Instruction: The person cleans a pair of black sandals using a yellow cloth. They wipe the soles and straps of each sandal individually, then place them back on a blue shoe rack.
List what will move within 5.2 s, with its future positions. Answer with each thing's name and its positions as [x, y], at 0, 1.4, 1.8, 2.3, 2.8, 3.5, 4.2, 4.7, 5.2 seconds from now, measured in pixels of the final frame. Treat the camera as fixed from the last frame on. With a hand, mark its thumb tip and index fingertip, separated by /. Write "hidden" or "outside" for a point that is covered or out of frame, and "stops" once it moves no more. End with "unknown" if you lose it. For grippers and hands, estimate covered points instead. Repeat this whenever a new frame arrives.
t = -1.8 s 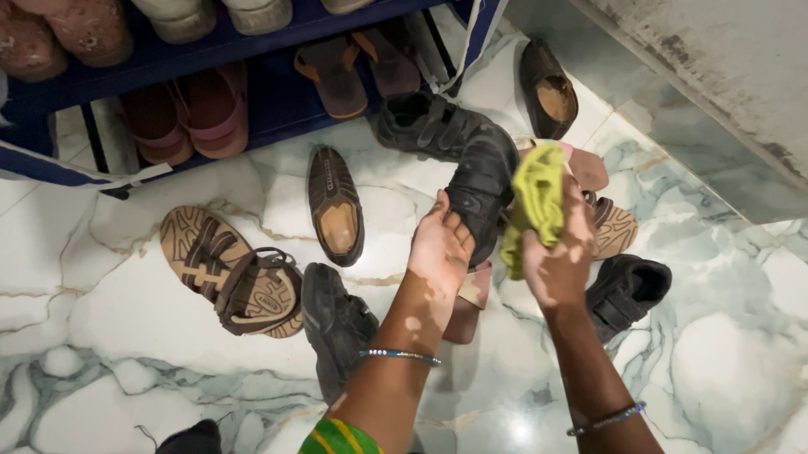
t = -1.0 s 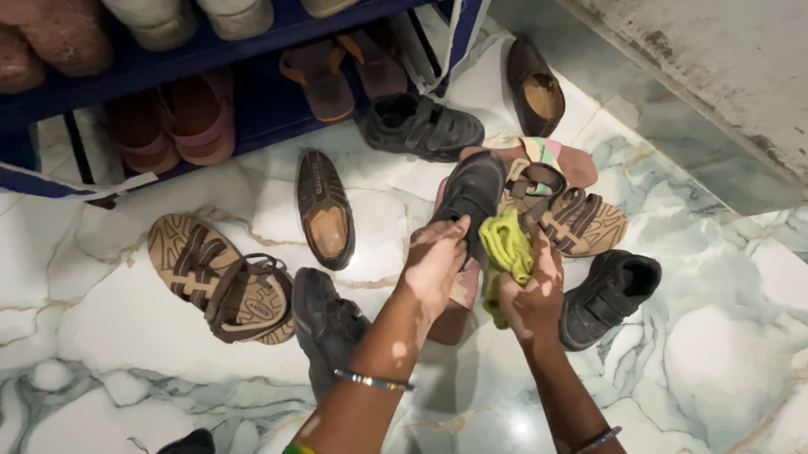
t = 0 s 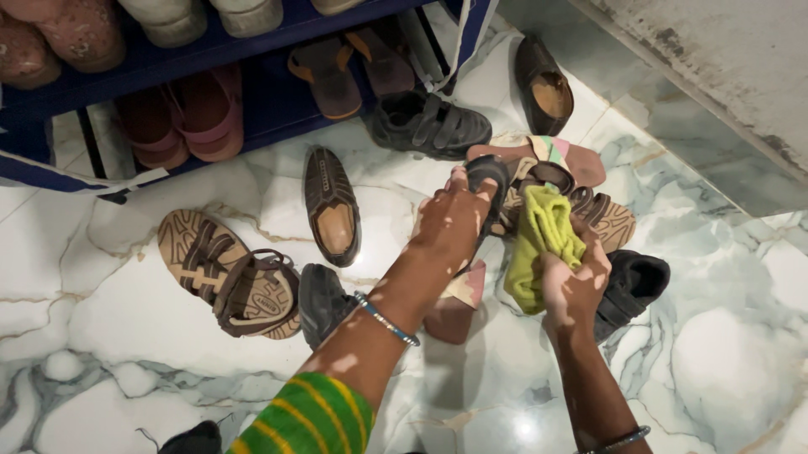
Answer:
black velcro-strap shoe: [480, 202] [443, 223] [441, 220] [460, 213] [459, 203] [467, 233] [451, 241] [445, 248] [439, 252]
yellow cloth: [542, 242] [541, 228] [505, 228] [515, 253] [517, 277] [522, 227] [529, 216] [484, 220] [483, 230]
left hand: [467, 225]/[486, 177] [441, 238]/[410, 205] [435, 236]/[408, 200] [463, 231]/[411, 196] [436, 217]/[428, 156] [444, 260]/[444, 237] [440, 251]/[438, 259] [444, 247]/[444, 260] [443, 239]/[440, 259]
right hand: [548, 257]/[570, 218] [546, 245]/[562, 200] [509, 261]/[523, 208] [489, 269]/[542, 245] [529, 282]/[551, 246] [528, 254]/[551, 204] [538, 256]/[544, 200] [503, 246]/[484, 211] [483, 277]/[481, 209]

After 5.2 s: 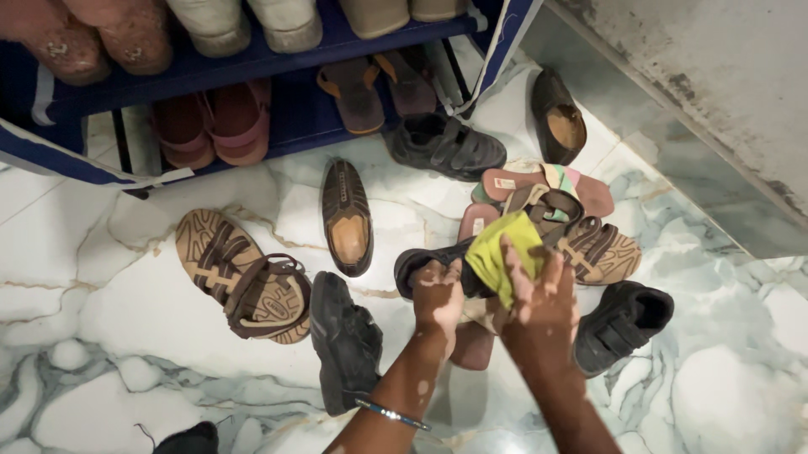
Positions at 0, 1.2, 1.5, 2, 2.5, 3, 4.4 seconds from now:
black velcro-strap shoe: [454, 271] [474, 220] [467, 237] [507, 277] [497, 238] [463, 228] [484, 275]
yellow cloth: [505, 255] [481, 308] [575, 242] [536, 240] [519, 293] [505, 284] [540, 259]
left hand: [459, 259]/[454, 278] [447, 211]/[455, 216] [446, 196]/[448, 228] [499, 223]/[509, 235] [451, 205]/[477, 201] [445, 221]/[452, 235] [452, 235]/[467, 239]
right hand: [500, 300]/[506, 235] [493, 337]/[488, 289] [584, 278]/[593, 225] [554, 289]/[547, 250] [532, 292]/[534, 251] [535, 285]/[518, 273] [512, 219]/[517, 216]

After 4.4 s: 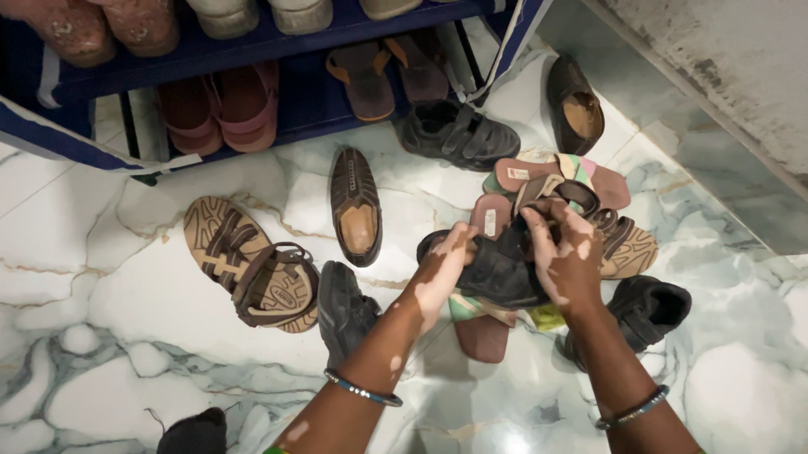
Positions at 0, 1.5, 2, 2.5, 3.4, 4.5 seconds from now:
black velcro-strap shoe: [495, 267] [482, 265] [477, 271] [477, 275] [499, 287] [473, 275]
left hand: [462, 227]/[476, 231] [459, 214]/[475, 227] [466, 219]/[484, 234] [463, 218]/[473, 218] [496, 250]/[505, 255] [478, 267]/[467, 259]
right hand: [524, 211]/[529, 208] [464, 293]/[470, 247] [471, 282]/[471, 251] [487, 259]/[489, 251] [525, 216]/[522, 221] [490, 275]/[483, 246]

